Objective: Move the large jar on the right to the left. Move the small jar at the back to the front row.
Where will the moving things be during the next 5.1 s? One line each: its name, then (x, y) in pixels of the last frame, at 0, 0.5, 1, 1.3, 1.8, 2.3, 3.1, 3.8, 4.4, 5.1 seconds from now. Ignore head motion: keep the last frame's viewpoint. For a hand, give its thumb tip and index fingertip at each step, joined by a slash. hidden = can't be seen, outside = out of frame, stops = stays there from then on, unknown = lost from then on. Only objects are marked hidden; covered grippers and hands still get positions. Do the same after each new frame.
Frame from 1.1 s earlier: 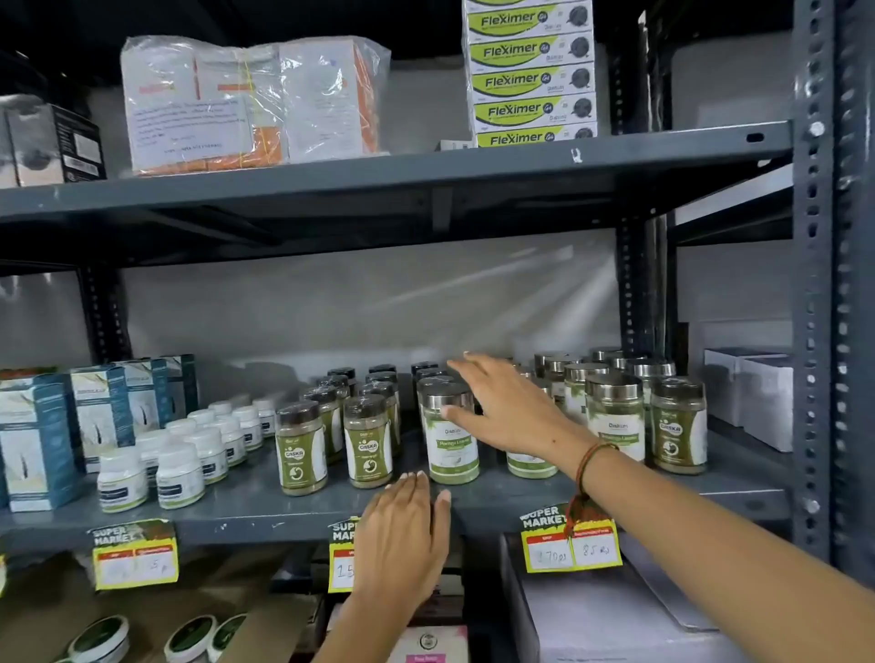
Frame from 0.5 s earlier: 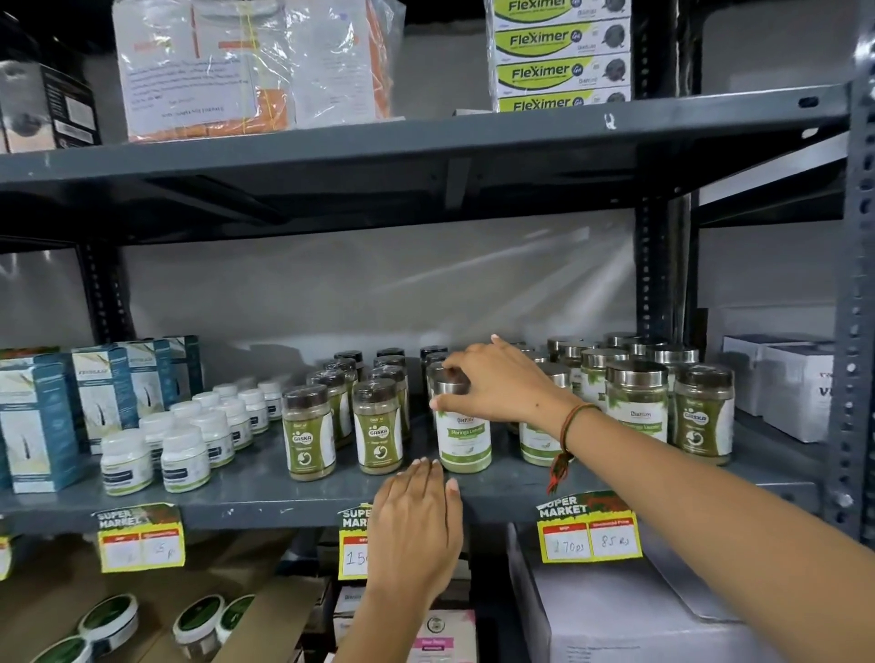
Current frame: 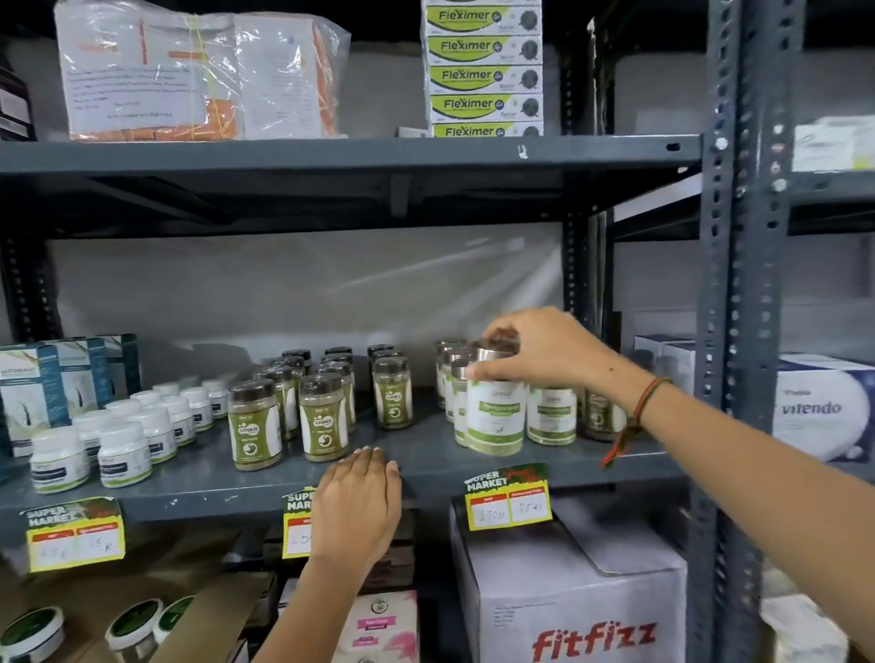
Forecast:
large jar with white-green label and silver lid: (495, 399) (657, 398) (651, 402) (652, 403) (649, 398) (649, 398) (649, 398) (649, 398) (649, 398) (632, 401)
small jar with olive label and dark lid: (604, 409) (604, 409) (604, 409) (604, 409) (599, 397) (601, 333) (402, 395) (392, 410) stops
right hand: (464, 368)/(481, 348) (607, 376)/(636, 346) (616, 381)/(650, 365) (607, 372)/(651, 354) (585, 387)/(584, 350) (581, 331)/(587, 301) (392, 384)/(385, 352) (381, 386)/(380, 348) (570, 368)/(582, 347) (608, 376)/(623, 355)

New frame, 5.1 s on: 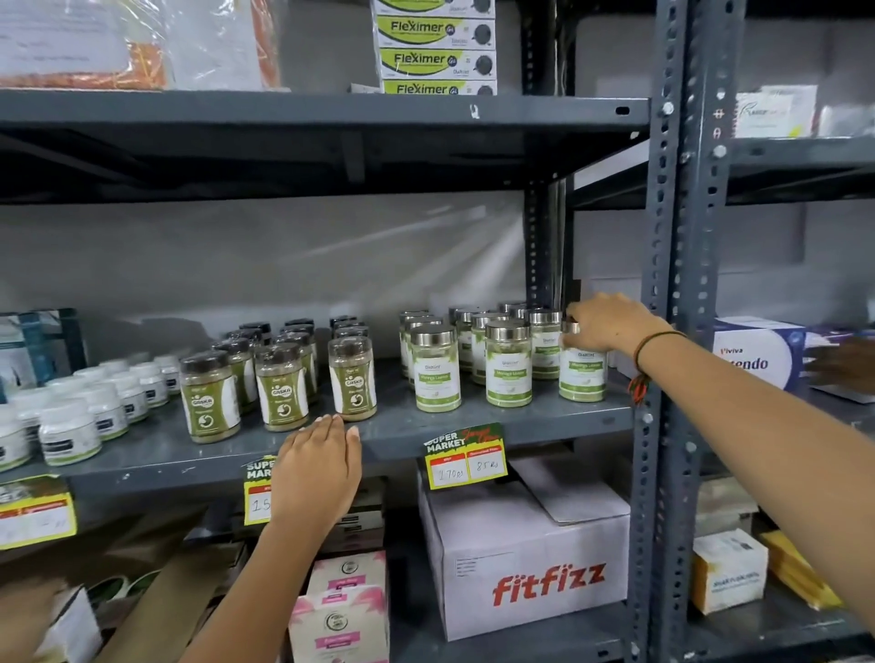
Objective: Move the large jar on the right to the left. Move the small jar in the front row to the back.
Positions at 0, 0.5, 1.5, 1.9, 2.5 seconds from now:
right hand: (562, 340)/(576, 320) (556, 345)/(555, 319) (491, 348)/(490, 321) (468, 313)/(481, 283) (331, 365)/(336, 328)

